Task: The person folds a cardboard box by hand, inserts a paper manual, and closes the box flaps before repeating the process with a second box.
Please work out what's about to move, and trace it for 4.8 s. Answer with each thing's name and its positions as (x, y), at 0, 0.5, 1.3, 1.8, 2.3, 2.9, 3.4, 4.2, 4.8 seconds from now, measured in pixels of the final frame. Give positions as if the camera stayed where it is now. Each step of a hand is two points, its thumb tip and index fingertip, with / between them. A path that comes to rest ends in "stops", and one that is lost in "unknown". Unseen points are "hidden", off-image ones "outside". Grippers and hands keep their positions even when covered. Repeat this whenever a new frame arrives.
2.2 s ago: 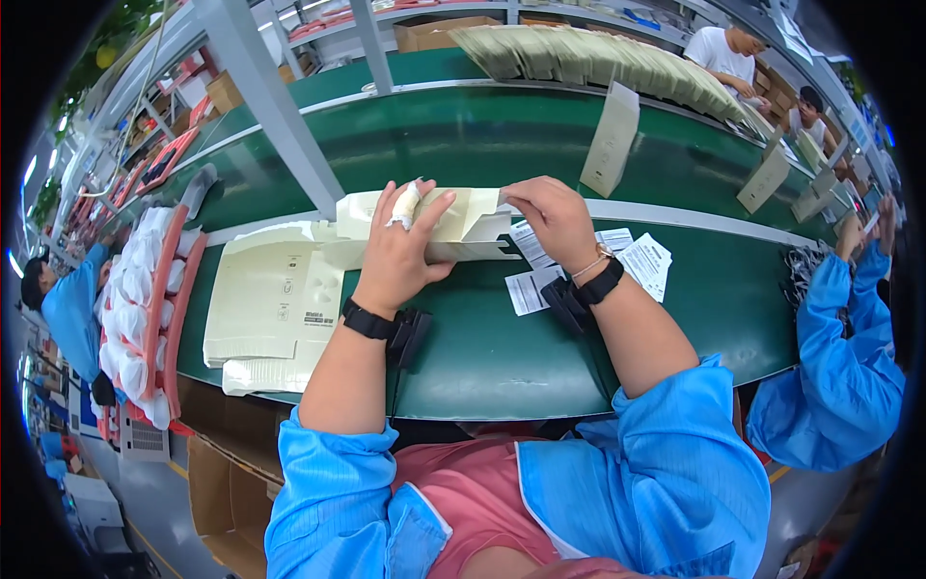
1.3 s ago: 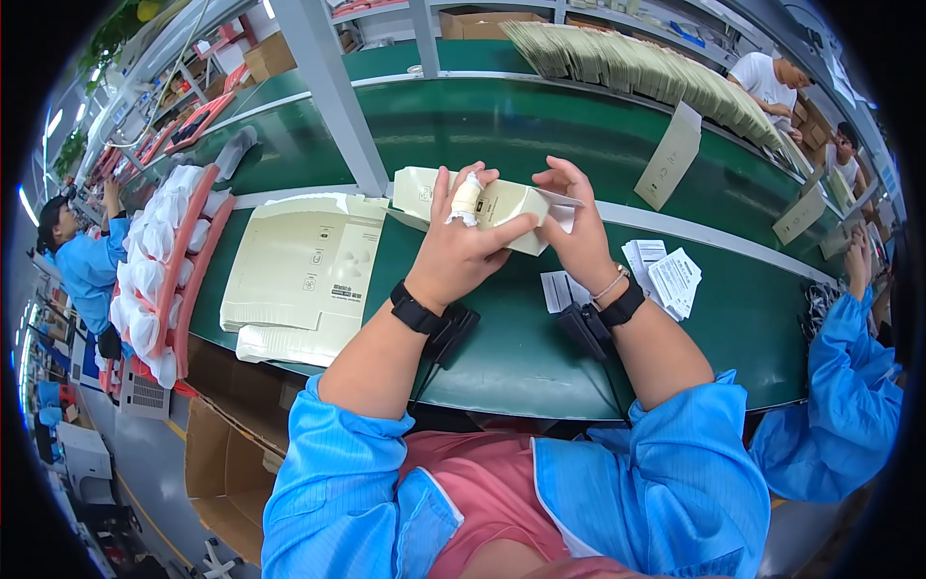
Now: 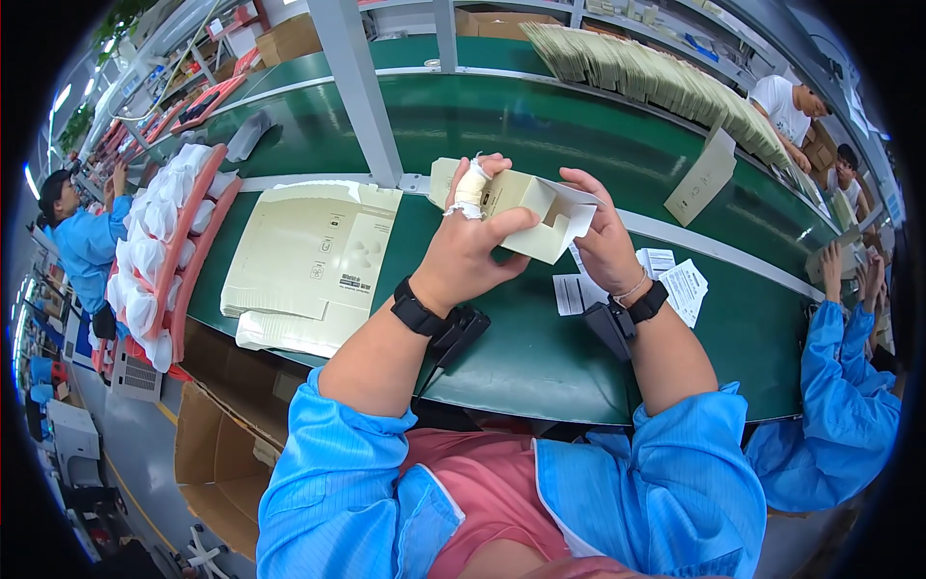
cream cardboard box: (518, 210) (519, 212) (497, 203) (496, 204) (505, 207) (482, 190) (514, 181) (519, 184) (529, 190)
white paper manual: (580, 243) (580, 243) (580, 243) (580, 243) (580, 243) (580, 244) (580, 245) (586, 203) (597, 190)
left hand: (521, 256)/(536, 221) (524, 258)/(537, 224) (512, 240)/(529, 195) (517, 248)/(550, 209) (521, 252)/(543, 206) (494, 194)/(441, 159) (511, 225)/(484, 160) (514, 227)/(491, 163) (519, 236)/(502, 168)
right hand: (564, 232)/(562, 169) (564, 224)/(554, 186) (547, 235)/(535, 189) (543, 230)/(550, 191) (546, 239)/(548, 189) (546, 256)/(523, 225) (584, 256)/(576, 224) (582, 205)/(586, 174) (604, 193)/(617, 189)

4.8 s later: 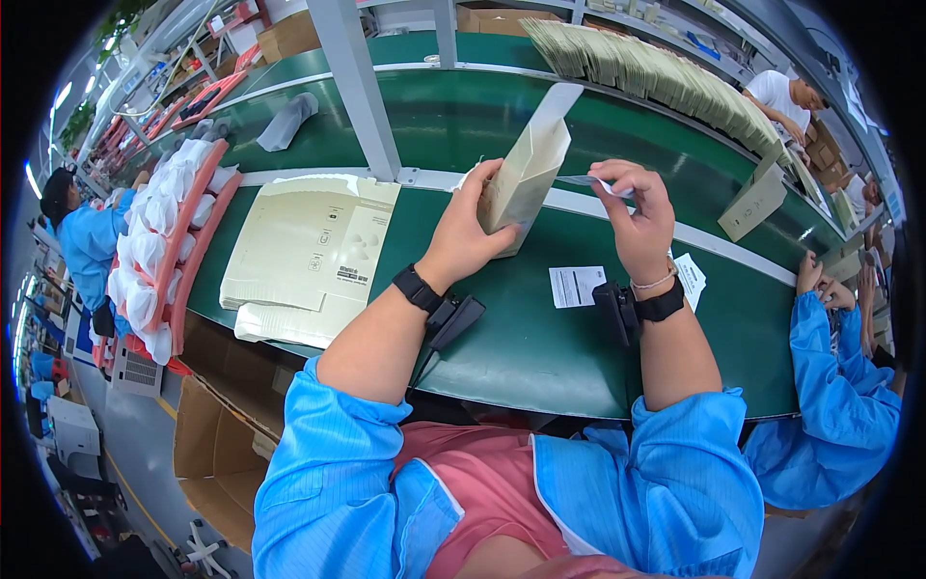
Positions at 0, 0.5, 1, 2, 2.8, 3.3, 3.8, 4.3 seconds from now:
cream cardboard box: (524, 181) (536, 195) (546, 193) (648, 152) stops
cream cardboard box: hidden hidden (310, 245) (361, 237) (494, 208) (494, 193) (511, 197) (512, 200)
white paper manual: (593, 182) (588, 202) hidden hidden hidden hidden hidden hidden
left hand: (516, 229)/(499, 162) (528, 247)/(518, 172) (536, 256)/(526, 173) (432, 205)/(430, 176) (501, 256)/(508, 175) (488, 228)/(502, 158) (514, 241)/(551, 202) (515, 243)/(554, 212)
right hand: (600, 186)/(612, 181) (599, 207)/(601, 216) (569, 212)/(585, 161) (657, 162)/(674, 136) (553, 201)/(561, 166) (567, 190)/(581, 142) (540, 217)/(580, 152) (537, 226)/(577, 151)

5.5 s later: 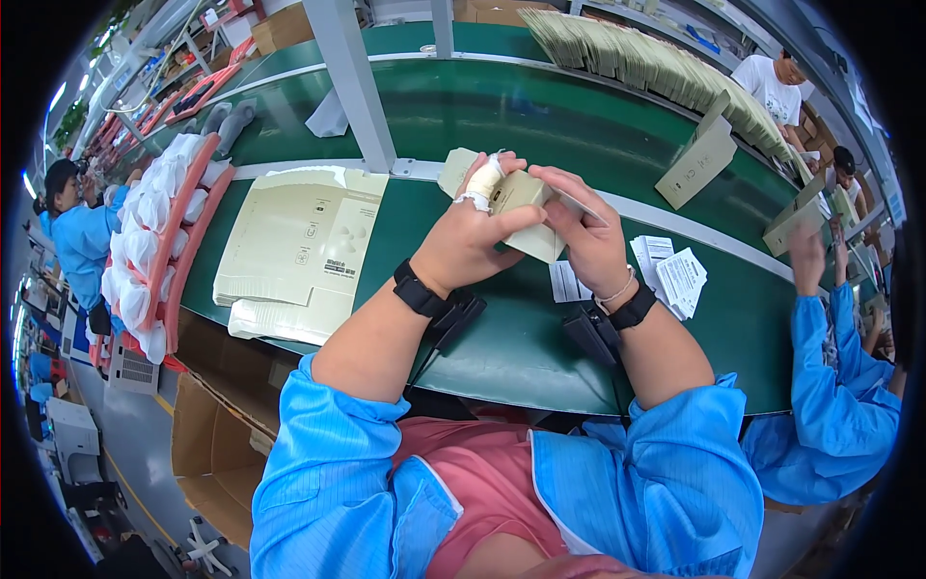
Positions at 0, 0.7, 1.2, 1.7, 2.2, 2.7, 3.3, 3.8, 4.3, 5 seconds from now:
cream cardboard box: (518, 206) (513, 201) (516, 164) (460, 152) hidden hidden (540, 187) (557, 218) (603, 131) (660, 144)
white paper manual: (570, 282) (570, 282) (570, 282) (570, 282) (568, 289) (558, 243) (640, 158) hidden hidden hidden
white paper manual: hidden hidden hidden hidden hidden (570, 259) (547, 258) stops
left hand: (524, 247)/(536, 206) (525, 241)/(537, 184) (519, 217)/(483, 142) (475, 167)/(425, 137) unknown
right hand: (549, 219)/(538, 166) (539, 219)/(533, 169) (541, 228)/(554, 157) (557, 273)/(534, 230) (565, 294)/(557, 266) (561, 214)/(563, 210) (676, 158)/(682, 141) (635, 159)/(630, 139) (637, 153)/(645, 146) (610, 176)/(600, 139)

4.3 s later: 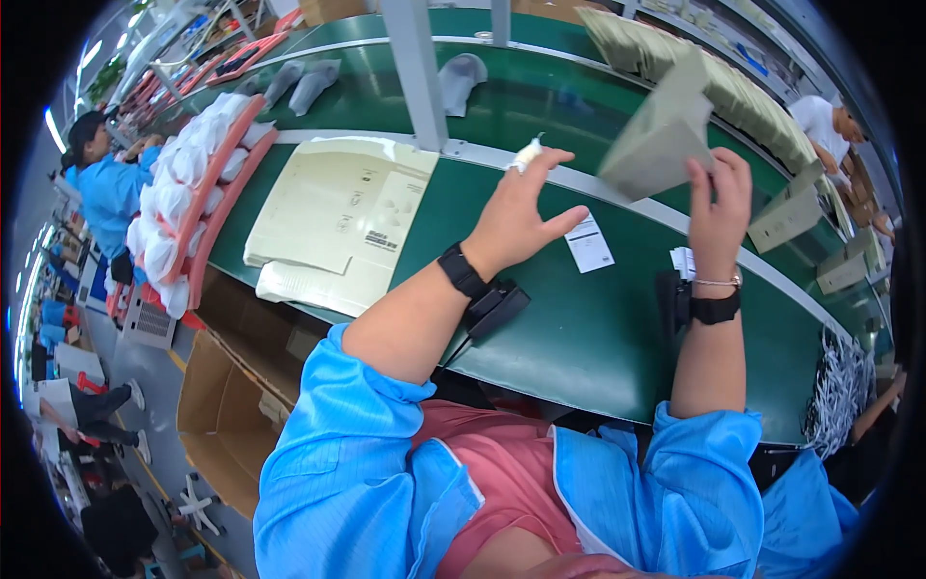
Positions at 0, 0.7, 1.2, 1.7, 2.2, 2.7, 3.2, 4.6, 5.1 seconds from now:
cream cardboard box: (658, 138) (769, 194) stops
cream cardboard box: (344, 207) (344, 207) (344, 207) (326, 208) (514, 194) (580, 202) (560, 201) (598, 196) (594, 199)
left hand: (579, 216)/(567, 157) (547, 192)/(542, 159) (443, 167)/(417, 130) (408, 203)/(361, 154) (509, 148)/(485, 91) (575, 216)/(580, 151) (545, 246)/(595, 183) (571, 237)/(583, 212) (569, 239)/(574, 205)
right hand: (688, 164)/(696, 158) (658, 183)/(653, 145) (597, 214)/(586, 201) (591, 214)/(582, 203) (589, 200)/(583, 181) (619, 182)/(601, 178) (607, 194)/(591, 189) (594, 216)/(609, 155) (637, 214)/(605, 145)

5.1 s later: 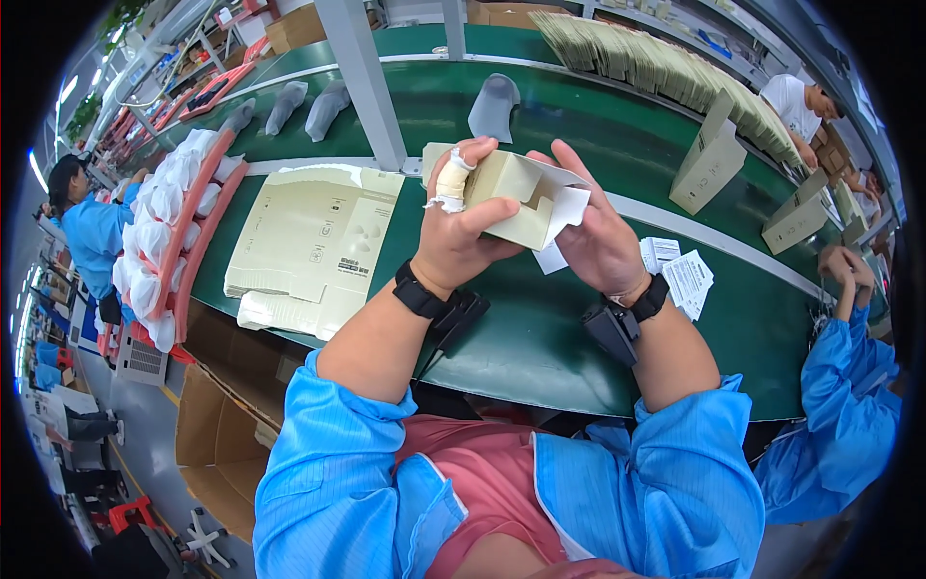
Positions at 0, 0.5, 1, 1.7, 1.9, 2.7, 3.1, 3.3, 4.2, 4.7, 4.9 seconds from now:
cream cardboard box: (509, 195) (518, 203) (515, 201) (507, 201) (525, 196) (509, 147) (515, 159) (502, 153) (543, 181) (521, 159) (529, 166)
white paper manual: (550, 258) (550, 258) (550, 258) (550, 258) (550, 258) (544, 242) (552, 252) (554, 217) (616, 160) (602, 166) (616, 162)
left hand: (528, 241)/(522, 207) (535, 250)/(536, 211) (539, 242)/(538, 207) (537, 238)/(519, 191) (530, 249)/(499, 193) (503, 206)/(467, 140) (510, 212)/(486, 146) (507, 207)/(478, 141) (516, 219)/(511, 158) (492, 197)/(484, 140) (488, 197)/(490, 143)
right hand: (586, 208)/(551, 145) (534, 230)/(533, 172) (535, 222)/(535, 171) (517, 252)/(532, 163) (517, 249)/(534, 167) (558, 248)/(539, 215) (564, 252)/(547, 219) (566, 233)/(554, 197) (600, 170)/(618, 138) (586, 170)/(597, 144) (596, 169)/(612, 141)

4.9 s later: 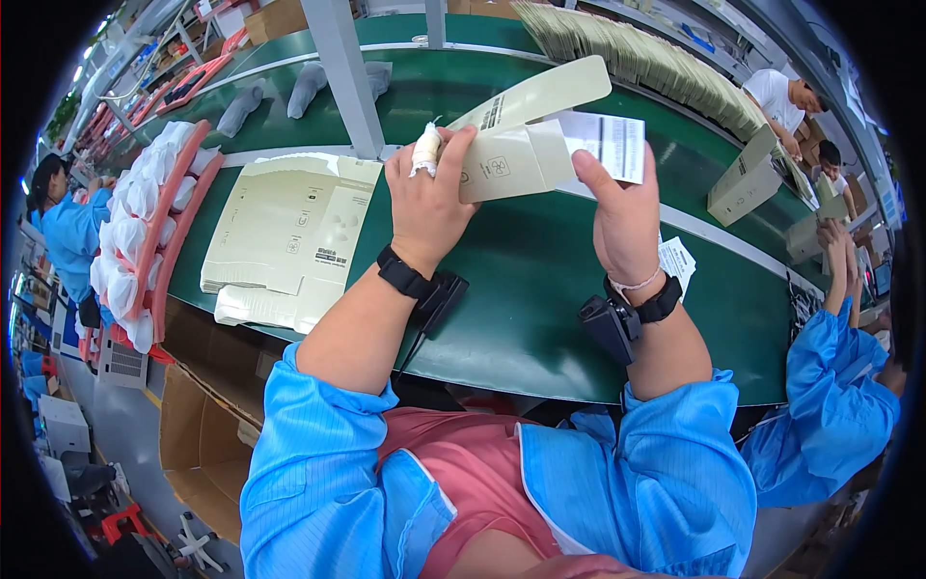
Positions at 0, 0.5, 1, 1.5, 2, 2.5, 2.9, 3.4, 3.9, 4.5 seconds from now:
cream cardboard box: (514, 149) (522, 147) (530, 141) (637, 136) (650, 143) stops
white paper manual: (600, 148) (572, 134) hidden hidden hidden hidden hidden hidden hidden hidden
pile of white paper manuals: (676, 262) (676, 262) (676, 262) (676, 262) (676, 262) (676, 262) (633, 267) (639, 269) (647, 267) (633, 263)
left hand: (467, 184)/(471, 128) (486, 196)/(480, 132) (497, 199)/(483, 133) (493, 200)/(495, 169) (494, 198)/(496, 181) (491, 191)/(491, 180) (489, 192)/(487, 180) (491, 198)/(489, 186) (490, 198)/(489, 187) (495, 205)/(494, 194)
right hand: (580, 154)/(595, 127) (600, 152)/(603, 107) (571, 163)/(579, 144) (664, 148)/(673, 129) (620, 154)/(618, 129) (662, 228)/(681, 204) (639, 265)/(657, 234) (657, 278)/(671, 238) (674, 267)/(689, 228) (655, 257)/(666, 222)

